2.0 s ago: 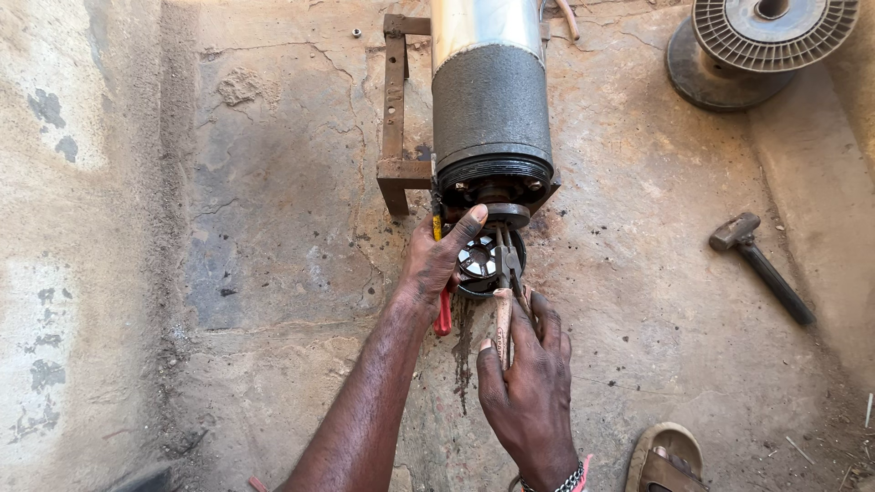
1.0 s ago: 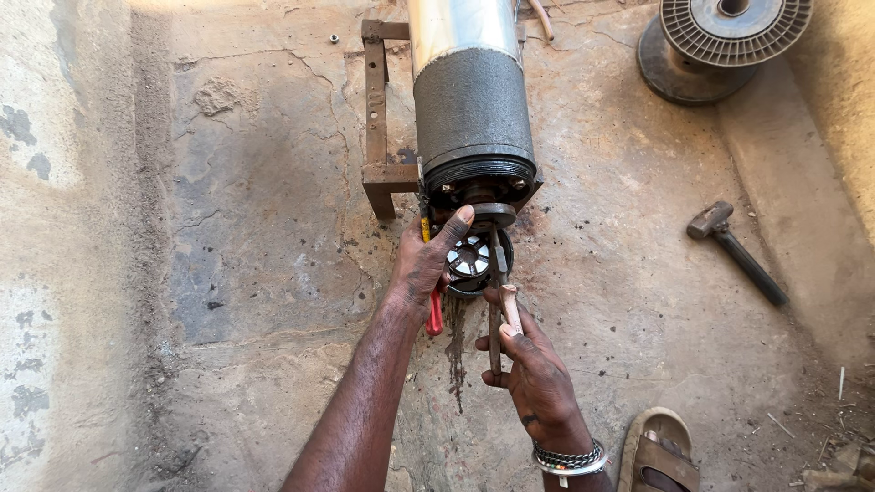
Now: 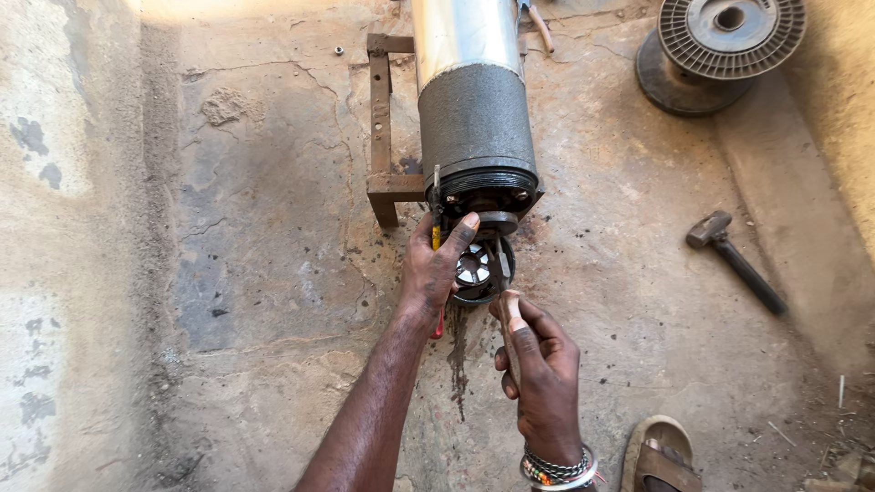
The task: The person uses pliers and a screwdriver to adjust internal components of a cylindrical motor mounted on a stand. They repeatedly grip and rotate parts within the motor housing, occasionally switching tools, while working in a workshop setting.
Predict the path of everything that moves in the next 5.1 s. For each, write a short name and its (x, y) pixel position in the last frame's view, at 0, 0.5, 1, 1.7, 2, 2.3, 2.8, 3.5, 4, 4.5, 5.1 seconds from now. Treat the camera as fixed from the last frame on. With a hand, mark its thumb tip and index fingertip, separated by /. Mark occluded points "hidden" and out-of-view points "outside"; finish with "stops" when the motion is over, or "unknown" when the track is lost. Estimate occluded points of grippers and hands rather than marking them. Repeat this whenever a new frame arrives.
red and yellow screwdriver: (436, 250) (440, 248) (440, 248) (441, 249) (442, 250) (442, 249) (439, 249) (437, 253) (442, 251) (439, 258) (467, 312)
left hand: (474, 219)/(458, 214) (472, 216)/(460, 213) (471, 215)/(462, 217) (472, 214)/(462, 219) (473, 215)/(462, 219) (473, 214)/(462, 218) (469, 215)/(457, 217) (459, 209)/(456, 225) (462, 210)/(455, 226) (457, 223)/(447, 236) (476, 299)/(490, 306)
right hand: (513, 325)/(515, 298) (487, 344)/(500, 316) (491, 342)/(499, 310) (511, 339)/(502, 310) (510, 334)/(504, 309) (503, 331)/(507, 305) (505, 330)/(500, 309) (483, 334)/(498, 305) (487, 326)/(497, 303) (492, 323)/(502, 300) (503, 318)/(510, 293)

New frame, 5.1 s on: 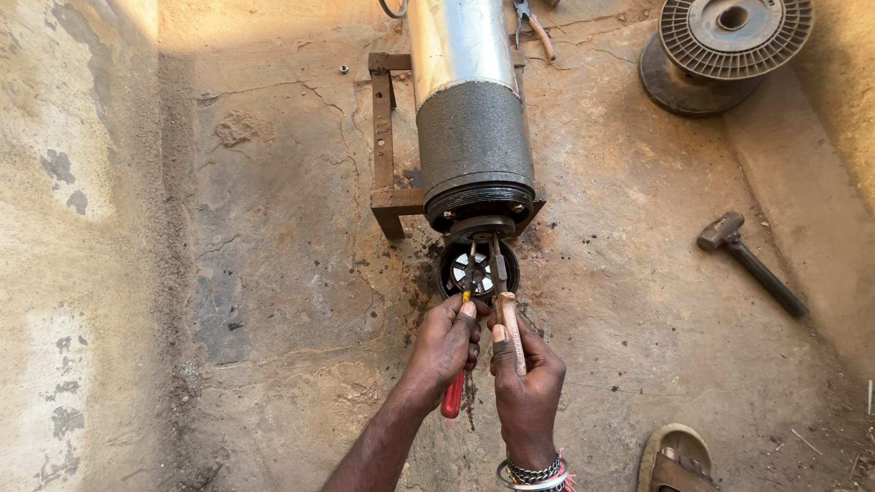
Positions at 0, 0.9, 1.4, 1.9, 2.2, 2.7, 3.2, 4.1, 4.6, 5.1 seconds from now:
pliers with pale pink grip: (505, 299) (505, 291) (531, 280) (540, 271) (526, 285) (556, 295) (573, 294) (553, 292) (519, 316) (508, 297)
red and yellow screwdriver: (463, 325) (479, 318) (498, 309) (490, 310) (479, 317) (524, 304) (507, 312) (483, 344) (507, 357) (507, 357)
left hand: (472, 313)/(487, 318) (479, 297)/(502, 301) (494, 291)/(507, 292) (485, 293)/(484, 284) (477, 296)/(480, 285) (508, 270)/(521, 278) (467, 246)/(433, 233) (468, 369)/(467, 342) (513, 294)/(494, 286) (522, 287)/(501, 282)
right hand: (496, 331)/(503, 306) (502, 326)/(502, 311) (536, 310)/(529, 291) (545, 300)/(540, 275) (530, 320)/(528, 290) (555, 293)/(548, 276) (513, 335)/(511, 305) (545, 312)/(560, 285) (508, 346)/(499, 317) (507, 331)/(488, 297)

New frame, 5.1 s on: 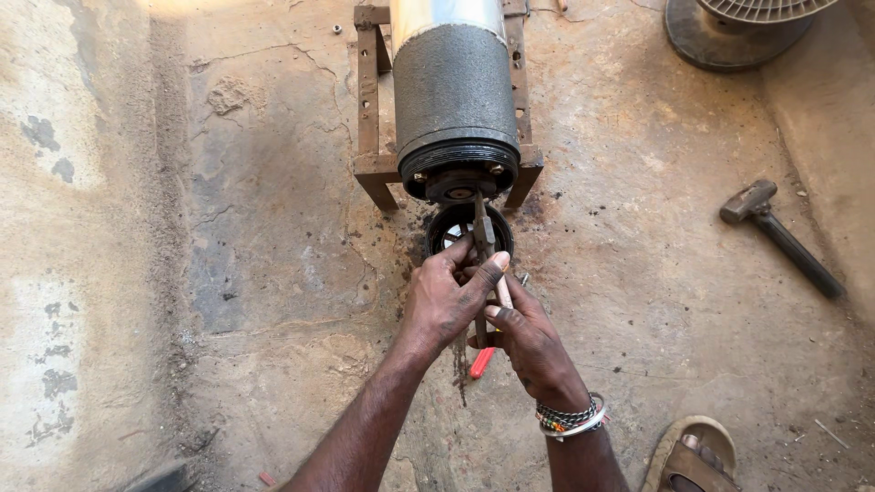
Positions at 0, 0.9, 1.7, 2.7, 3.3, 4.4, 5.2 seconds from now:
left hand: (506, 259)/(491, 254) (507, 260)/(488, 249) (506, 266)/(490, 246) (500, 269)/(482, 245) (500, 268)/(473, 248) (508, 260)/(483, 266) (508, 259)/(484, 266)
right hand: (491, 305)/(477, 269) (489, 299)/(475, 272) (492, 294)/(481, 266) (480, 284)/(467, 262) (490, 286)/(478, 260) (520, 294)/(490, 274) (514, 291)/(482, 279)

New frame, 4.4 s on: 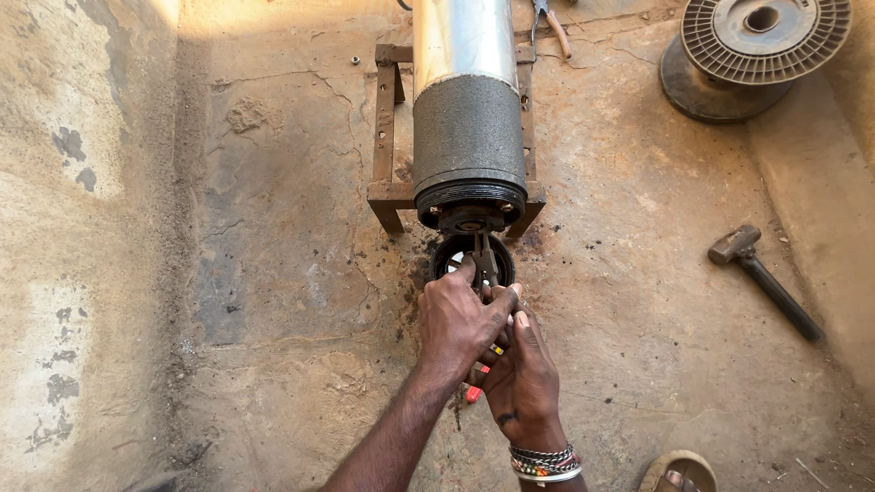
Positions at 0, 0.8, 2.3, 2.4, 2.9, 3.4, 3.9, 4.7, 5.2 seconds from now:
pliers with pale pink grip: (489, 287) (492, 286) (495, 288) (498, 288) stops
left hand: (517, 289)/(492, 293) (517, 288)/(492, 293) (510, 299)/(502, 285) (509, 298)/(506, 280) (531, 303)/(503, 271) (526, 298)/(500, 280) (522, 296)/(504, 286) (511, 286)/(506, 301) (513, 286)/(506, 294)
right hand: (527, 322)/(497, 300) (520, 318)/(489, 305) (506, 323)/(495, 314) (501, 327)/(505, 311) (529, 332)/(515, 300) (524, 325)/(500, 307) (518, 322)/(499, 309) (507, 335)/(507, 297) (511, 327)/(509, 298)

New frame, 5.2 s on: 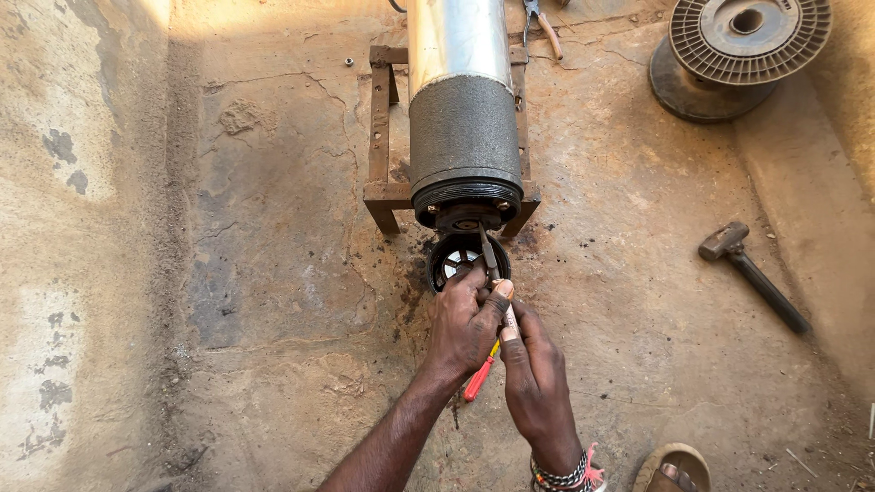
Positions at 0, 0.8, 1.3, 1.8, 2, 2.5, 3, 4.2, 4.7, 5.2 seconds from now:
left hand: (508, 284)/(500, 293) (509, 293)/(499, 295) (510, 293)/(482, 274) (511, 296)/(469, 260) (512, 296)/(467, 255) (507, 285)/(485, 274) (511, 291)/(488, 276) (511, 297)/(491, 287) (508, 292)/(476, 282) (511, 287)/(473, 280)
right hand: (507, 324)/(503, 297) (511, 319)/(509, 300) (516, 323)/(499, 303) (518, 324)/(500, 301) (519, 323)/(497, 299) (519, 333)/(504, 303) (518, 323)/(502, 298) (515, 327)/(496, 311) (515, 321)/(484, 297) (518, 320)/(486, 295)

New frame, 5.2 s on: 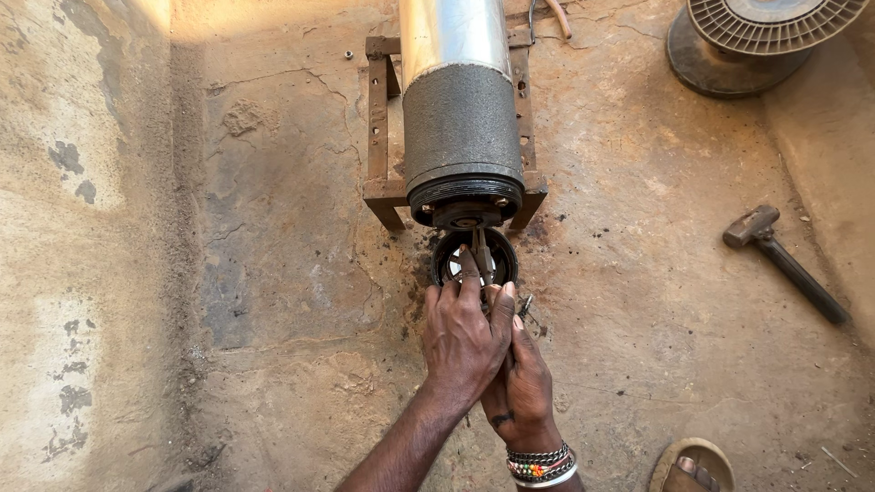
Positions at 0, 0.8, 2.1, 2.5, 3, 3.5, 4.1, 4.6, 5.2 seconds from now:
red and yellow screwdriver: (500, 350) (500, 350) (500, 350) (490, 352) (447, 328) (449, 320) (454, 318) (457, 316) (475, 314)
left hand: (512, 288)/(474, 279) (512, 288)/(467, 259) (471, 316)/(458, 297) (492, 373)/(477, 359) (449, 361)/(438, 316) (459, 342)/(432, 303) (461, 345)/(436, 305) (461, 339)/(440, 303) (489, 331)/(469, 297)
right hand: (521, 321)/(489, 294) (531, 313)/(499, 294) (534, 308)/(498, 302) (526, 308)/(490, 301) (533, 309)/(501, 303) (529, 310)/(499, 303) stops

